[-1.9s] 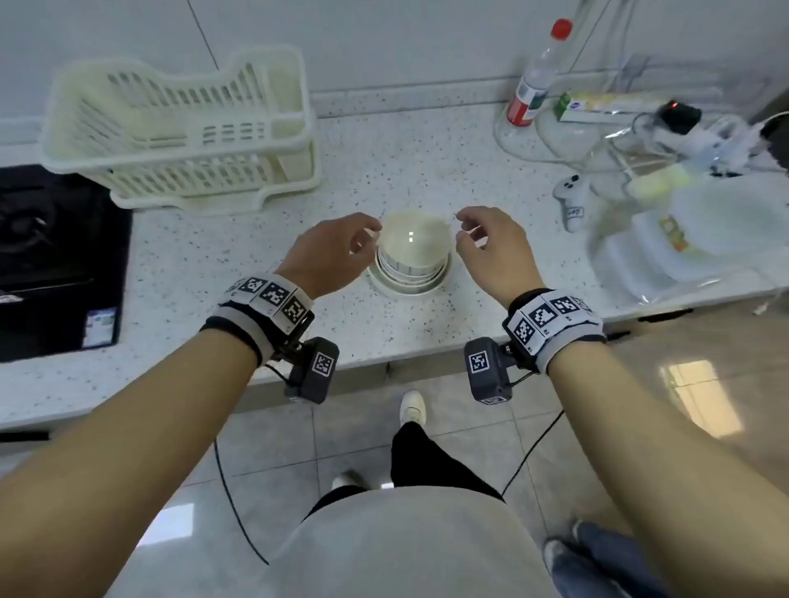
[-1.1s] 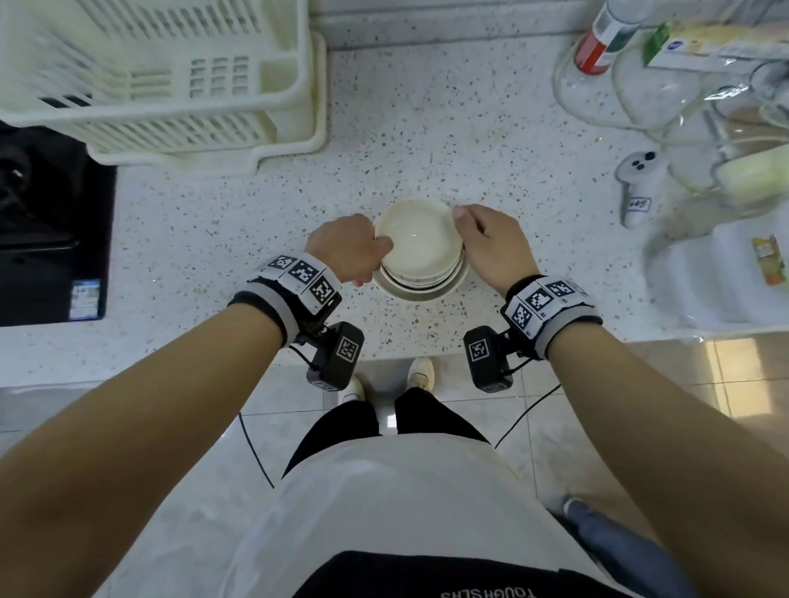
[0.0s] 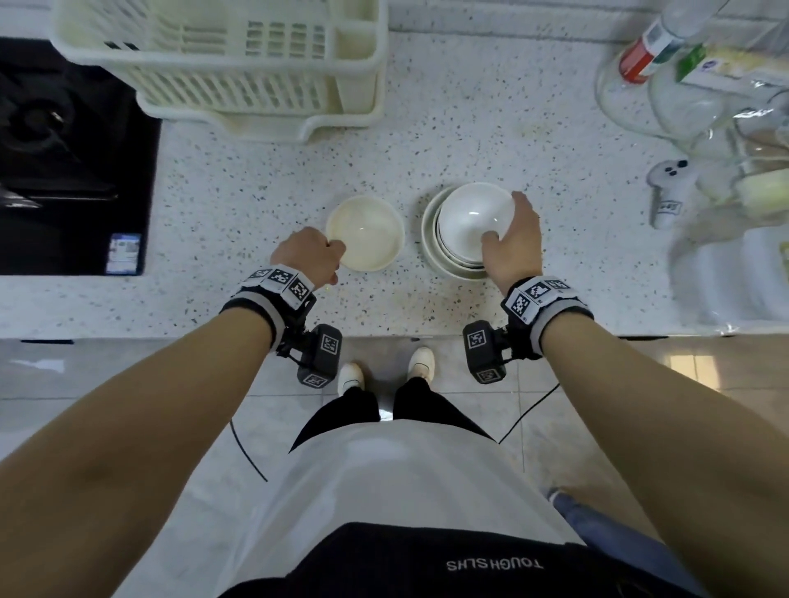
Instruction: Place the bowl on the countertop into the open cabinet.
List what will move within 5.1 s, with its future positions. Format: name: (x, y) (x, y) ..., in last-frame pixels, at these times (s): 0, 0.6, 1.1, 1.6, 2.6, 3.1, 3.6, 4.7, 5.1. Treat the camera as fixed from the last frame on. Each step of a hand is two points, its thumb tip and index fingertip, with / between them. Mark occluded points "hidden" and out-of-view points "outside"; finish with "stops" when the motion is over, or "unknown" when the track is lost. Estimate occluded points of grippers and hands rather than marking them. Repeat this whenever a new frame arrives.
cream bowl with blue stripes: (365, 233) (366, 240) (366, 240) (366, 240) hidden hidden hidden (369, 248) (368, 282)
gray cabinet door: hidden hidden (488, 358) (493, 341) (531, 383) (555, 425) (607, 429) (606, 398) (606, 398)
left hand: (339, 246)/(338, 272) (338, 252)/(337, 287) (349, 358)/(360, 322) (354, 356)/(357, 316) (453, 453)/(468, 431) (511, 541)/(543, 514) (524, 490)/(548, 467) (348, 256)/(333, 257) (340, 286)/(338, 279)
right hand: (491, 233)/(514, 196) (505, 257)/(513, 238) (455, 365)/(443, 365) (423, 351)/(424, 345) (469, 451)/(458, 443) (580, 508)/(590, 490) (629, 538)/(666, 526) (413, 300)/(409, 303) (428, 302)/(417, 307)

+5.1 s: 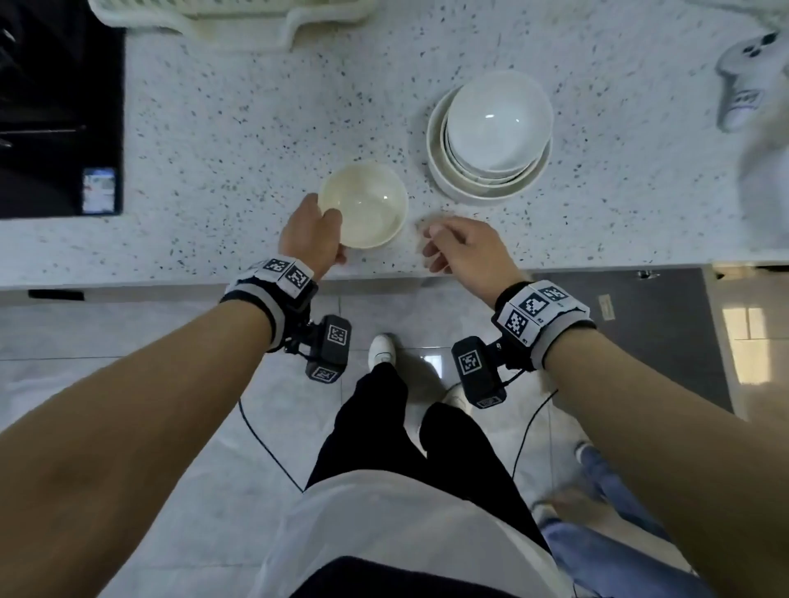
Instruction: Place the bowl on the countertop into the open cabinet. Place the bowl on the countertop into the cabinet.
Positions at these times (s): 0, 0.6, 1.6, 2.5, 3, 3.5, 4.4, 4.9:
cream bowl with blue stripes: (364, 205) (580, 362) (552, 251) stops
small white bowl with label: (499, 121) (499, 121) (499, 121) (499, 121) (499, 121) (499, 121) (531, 101) (624, 328)
left hand: (333, 214)/(333, 208) (554, 338)/(556, 336) (529, 250)/(526, 241) (512, 286)/(526, 267) (555, 336)/(575, 313) (475, 192)/(483, 178) (476, 105)/(492, 88) (592, 292)/(592, 307)
right hand: (435, 227)/(423, 236) (617, 361)/(602, 341) (563, 260)/(565, 249) (567, 278)/(573, 263) (592, 337)/(585, 315) (596, 180)/(575, 171) (592, 75)/(573, 92) (677, 336)/(634, 323)

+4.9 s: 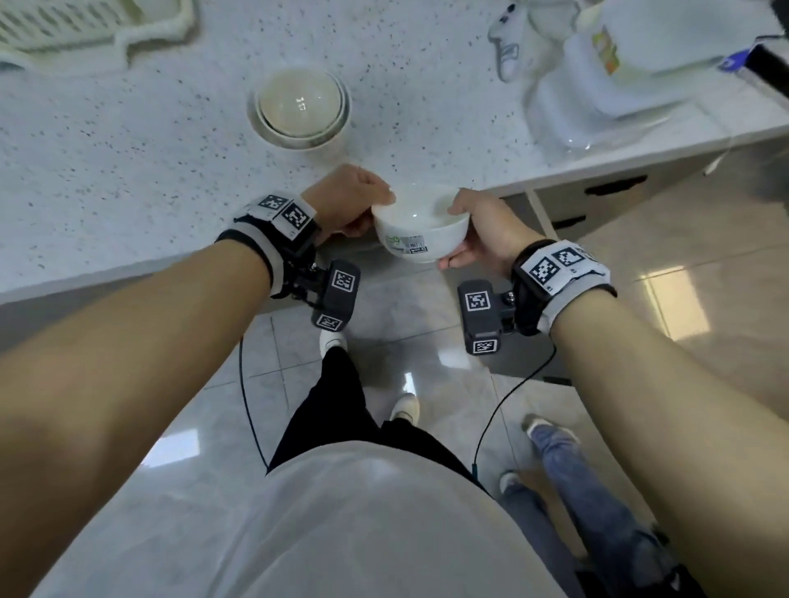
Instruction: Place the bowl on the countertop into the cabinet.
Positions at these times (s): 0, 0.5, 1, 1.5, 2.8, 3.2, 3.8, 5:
small white bowl with label: (420, 222) (420, 282) (378, 248) (368, 223) stops
cream bowl with blue stripes: (300, 101) (300, 101) (300, 101) (300, 101) (300, 101) (300, 101) (302, 94) (288, 70)
left hand: (389, 199)/(388, 209) (403, 288)/(405, 290) (360, 259)/(363, 259) (358, 251)/(352, 229) (363, 269)/(379, 264) (285, 152)/(305, 150) (273, 102)/(255, 93) (257, 89)/(264, 101)
right hand: (449, 211)/(435, 220) (437, 295)/(438, 273) (389, 260)/(394, 239) (379, 233)/(378, 224) (426, 267)/(411, 254) (416, 136)/(391, 128) (325, 91)/(327, 70) (316, 21)/(309, 73)

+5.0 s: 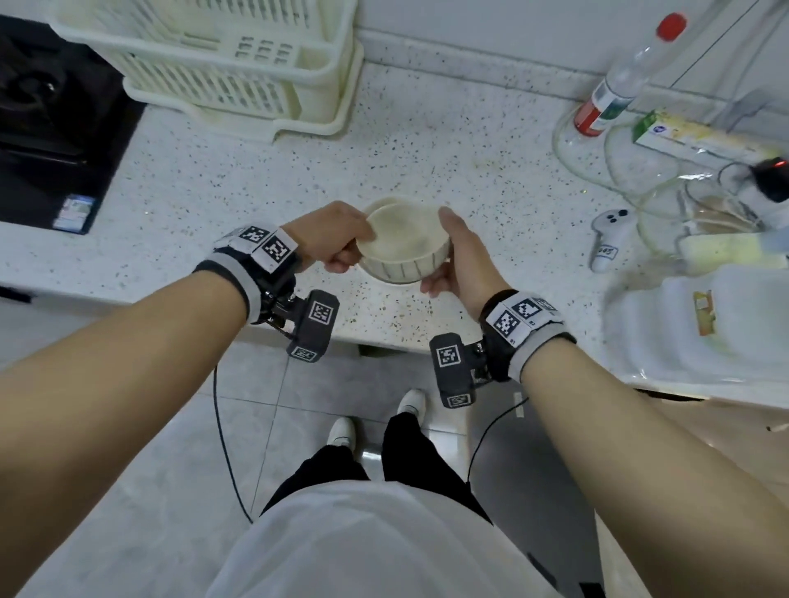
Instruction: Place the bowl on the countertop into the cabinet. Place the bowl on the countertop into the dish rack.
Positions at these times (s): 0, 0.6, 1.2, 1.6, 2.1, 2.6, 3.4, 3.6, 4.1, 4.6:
cream bowl with blue stripes: (403, 240) (423, 376) (469, 467) (460, 411) (486, 331) (483, 323) (493, 379) (493, 379) hidden hidden
left hand: (370, 238)/(372, 249) (404, 350)/(403, 367) (435, 448)/(442, 440) (441, 398)/(442, 393) (452, 350)/(454, 331) (451, 348)/(456, 322) (438, 415)/(454, 400) (444, 433)/(462, 410) (397, 387)/(421, 368) (338, 260)/(355, 246)
right hand: (445, 211)/(420, 235) (459, 363)/(431, 368) (488, 473)/(485, 451) (475, 423)/(471, 410) (494, 341)/(493, 336) (492, 337)/(493, 325) (481, 414)/(474, 405) (502, 427)/(489, 418) (494, 387)/(474, 375) (447, 308)/(431, 300)

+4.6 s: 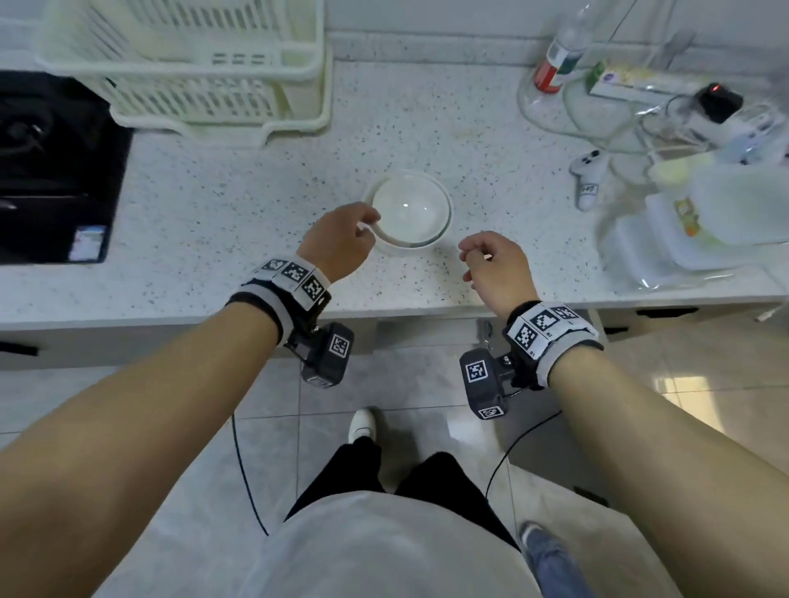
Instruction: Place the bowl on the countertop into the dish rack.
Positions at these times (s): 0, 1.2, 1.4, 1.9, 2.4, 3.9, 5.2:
small white bowl with label: (409, 207) (402, 198) (377, 144) (305, 77) outside (240, 44) (240, 44)
large white bowl: (411, 240) (411, 240) (411, 240) (411, 240) (411, 240) (403, 209) outside
left hand: (366, 227)/(377, 214) (372, 169)/(372, 176) (339, 142)/(344, 153) (262, 77)/(270, 95) outside/(204, 11) (370, 207)/(369, 211) (178, 37)/(196, 49)
right hand: (473, 251)/(457, 248) (439, 142)/(424, 158) (413, 93)/(391, 106) (319, 7)/(297, 38) outside (427, 189)/(423, 181) outside

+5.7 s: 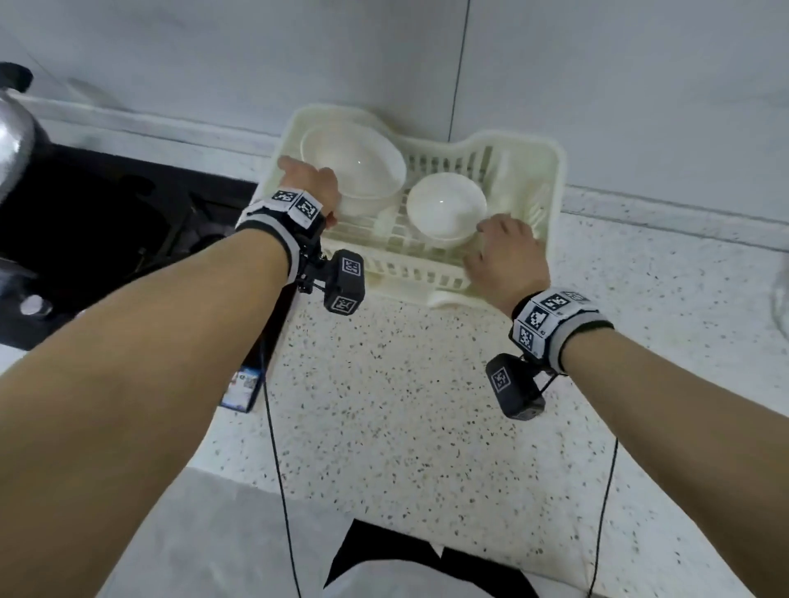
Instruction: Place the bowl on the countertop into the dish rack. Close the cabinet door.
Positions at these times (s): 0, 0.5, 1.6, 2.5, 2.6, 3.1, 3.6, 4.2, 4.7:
large white bowl: (353, 165) (354, 189) (383, 243) hidden hidden hidden hidden hidden hidden
left hand: (324, 175)/(300, 169) (330, 207)/(320, 209) (610, 506)/(633, 512) outside/(548, 566) outside/(549, 568) outside/(553, 579) outside/(546, 570) (499, 571)/(515, 534) (506, 586)/(513, 539)
right hand: (473, 247)/(482, 234) (474, 250)/(477, 242) outside/(691, 565) outside outside outside outside outside outside

